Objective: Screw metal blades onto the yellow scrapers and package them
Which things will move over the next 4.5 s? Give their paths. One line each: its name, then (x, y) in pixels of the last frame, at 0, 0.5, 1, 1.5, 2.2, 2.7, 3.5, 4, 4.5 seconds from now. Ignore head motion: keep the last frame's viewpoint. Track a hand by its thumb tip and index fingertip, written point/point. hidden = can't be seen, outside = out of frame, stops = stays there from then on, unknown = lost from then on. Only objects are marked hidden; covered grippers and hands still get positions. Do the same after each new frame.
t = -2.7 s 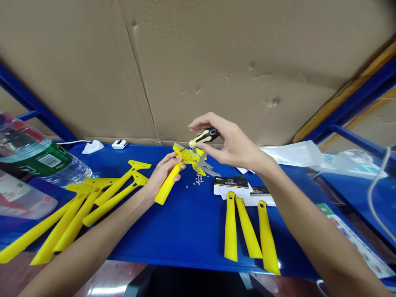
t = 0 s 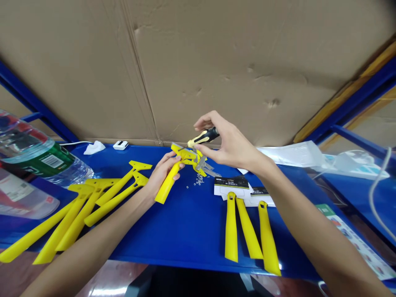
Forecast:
black and yellow screwdriver: (203, 138) (203, 139) (204, 140) (206, 140) (204, 144) (203, 144) (243, 139) (243, 146) (235, 139)
yellow scraper: (170, 178) (171, 179) (171, 179) (171, 180) (171, 180) (172, 178) (175, 160) (178, 164) (176, 165)
left hand: (182, 157)/(178, 151) (183, 159)/(179, 153) (182, 158)/(177, 152) (184, 158)/(177, 154) (184, 159)/(177, 155) (183, 157)/(174, 153) (177, 154)/(170, 141) (180, 154)/(175, 149) (179, 152)/(176, 145)
right hand: (193, 146)/(198, 132) (199, 146)/(200, 137) (198, 145)/(201, 141) (195, 142)/(203, 143) (193, 146)/(199, 146) (199, 149)/(200, 146) (241, 153)/(245, 149) (250, 162)/(247, 155) (234, 157)/(237, 145)

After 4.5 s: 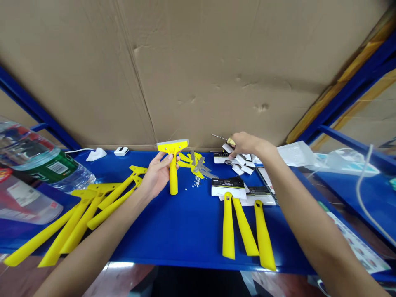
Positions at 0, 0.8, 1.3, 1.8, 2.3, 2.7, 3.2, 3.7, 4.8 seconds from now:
black and yellow screwdriver: (230, 142) (202, 155) (194, 177) (201, 150) (205, 147) (203, 145) (204, 144) (209, 136) (207, 143)
yellow scraper: (173, 167) (167, 166) (167, 161) (179, 165) (192, 182) (187, 190) (183, 195) (186, 180) (173, 185)
black and white packaging card: (230, 151) (198, 167) (192, 193) (192, 176) (195, 168) (191, 165) (193, 166) (197, 155) (177, 163)
left hand: (176, 155)/(173, 149) (162, 153)/(167, 149) (161, 150)/(155, 142) (176, 154)/(171, 147) (183, 164)/(185, 162) (175, 152)/(192, 156) (183, 161)/(194, 158) (190, 164)/(195, 165) (177, 166)/(181, 183)
right hand: (230, 158)/(232, 148) (197, 170)/(204, 164) (193, 186)/(200, 184) (190, 166)/(197, 162) (194, 162)/(202, 158) (194, 156)/(206, 153) (193, 157)/(206, 152) (195, 148)/(209, 146) (191, 162)/(194, 160)

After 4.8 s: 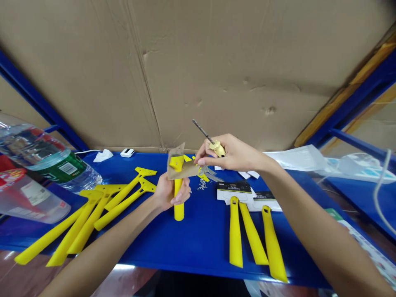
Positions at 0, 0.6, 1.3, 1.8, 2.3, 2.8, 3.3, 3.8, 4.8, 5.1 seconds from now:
black and yellow screwdriver: (215, 146) (213, 148) (224, 132) (217, 147) (221, 163) (227, 163) (234, 146) (223, 149) (210, 158) (217, 141)
yellow scraper: (179, 188) (179, 197) (186, 186) (191, 196) (202, 219) (227, 219) (226, 224) stops
black and white packaging card: (183, 165) (185, 168) (200, 157) (205, 172) (212, 185) (230, 187) (218, 189) stops
yellow scraper: (125, 205) (125, 205) (125, 205) (125, 205) (125, 205) (125, 205) (136, 194) (151, 174) (172, 177) (173, 178)
left hand: (184, 168)/(187, 186) (192, 186)/(189, 203) (199, 169)/(196, 177) (204, 173)/(203, 192) (221, 190)/(218, 207) (246, 245)/(235, 211) (148, 190)/(145, 187) (151, 164)/(149, 161) (175, 159)/(177, 165) (177, 160)/(177, 165)
right hand: (199, 165)/(201, 162) (196, 165)/(209, 161) (200, 143)/(218, 147) (211, 163)/(216, 160) (220, 187)/(224, 176) (227, 182)/(236, 175) (225, 160)/(238, 161) (218, 161)/(228, 160) (207, 167)/(207, 167) (205, 146)/(212, 149)

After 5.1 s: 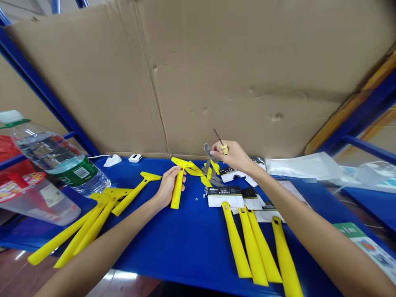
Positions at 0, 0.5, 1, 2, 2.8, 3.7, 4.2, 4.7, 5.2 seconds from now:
black and yellow screwdriver: (223, 148) (215, 154) (209, 161) (194, 176) (200, 163) (224, 143) (213, 153) (205, 165) (204, 166)
yellow scraper: (179, 184) (183, 191) (178, 201) (158, 179) (159, 180) (176, 199) stops
metal blade: (209, 152) (201, 166) (195, 175) (156, 152) (157, 154) (191, 172) (191, 172) (189, 174) hidden
yellow clamp plate: hidden hidden hidden (186, 174) (188, 157) (200, 151) (189, 152) (189, 167) (187, 170)
left hand: (183, 166)/(183, 171) (194, 173)/(193, 179) (197, 176)/(194, 185) (158, 150)/(161, 161) (161, 153)/(163, 160) (192, 172)/(190, 180) (194, 173)/(190, 183) (192, 173)/(189, 180) (195, 178)/(190, 183)
right hand: (211, 153)/(218, 155) (200, 166)/(216, 161) (194, 172)/(207, 171) (198, 175)/(193, 179) (192, 164)/(191, 163) (206, 142)/(209, 143) (195, 154)/(203, 157) (189, 169)/(196, 172) (190, 172)/(196, 174)

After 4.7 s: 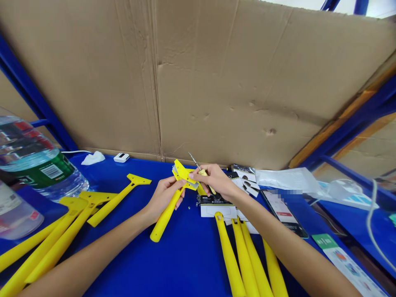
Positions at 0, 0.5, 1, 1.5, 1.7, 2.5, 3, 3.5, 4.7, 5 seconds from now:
metal blade: (185, 181) hidden hidden hidden hidden (194, 184) (195, 183) (195, 180) stops
left hand: (188, 180)/(184, 187) (191, 186)/(185, 191) (191, 187)/(185, 192) (189, 177)/(187, 191) (189, 177)/(187, 192) (194, 185)/(191, 192) stops
right hand: (186, 176)/(192, 179) (188, 179)/(193, 181) (187, 180)/(191, 181) (190, 184)/(193, 177) (191, 183)/(193, 180) (191, 186)/(196, 183) (192, 184)/(192, 183) (192, 181)/(193, 182) stops

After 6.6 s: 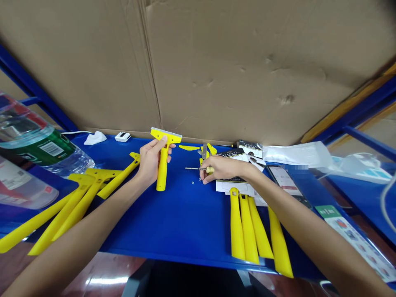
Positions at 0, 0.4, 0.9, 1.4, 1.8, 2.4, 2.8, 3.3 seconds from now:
black and yellow screwdriver: (208, 169) (213, 155) (208, 154) (207, 156) (207, 155) (208, 148) (199, 174) (200, 170)
yellow scraper: (163, 161) (167, 167) (175, 181) (173, 184) (174, 183) (171, 176) (166, 168) (167, 170)
metal blade: (167, 132) (178, 141) (191, 151) (192, 154) (192, 153) (184, 146) (174, 139) (181, 142)
left hand: (170, 137)/(170, 144) (179, 144)/(180, 150) (194, 159)/(194, 165) (196, 161)/(195, 168) (193, 159)/(193, 166) (187, 151)/(187, 158) (177, 143)/(177, 150) (182, 147)/(182, 153)
right hand: (204, 185)/(203, 183) (202, 168)/(205, 168) (197, 163)/(198, 164) (196, 168)/(198, 159) (195, 168)/(196, 162) (192, 153)/(198, 152) (193, 186)/(194, 186) (192, 174)/(195, 176)

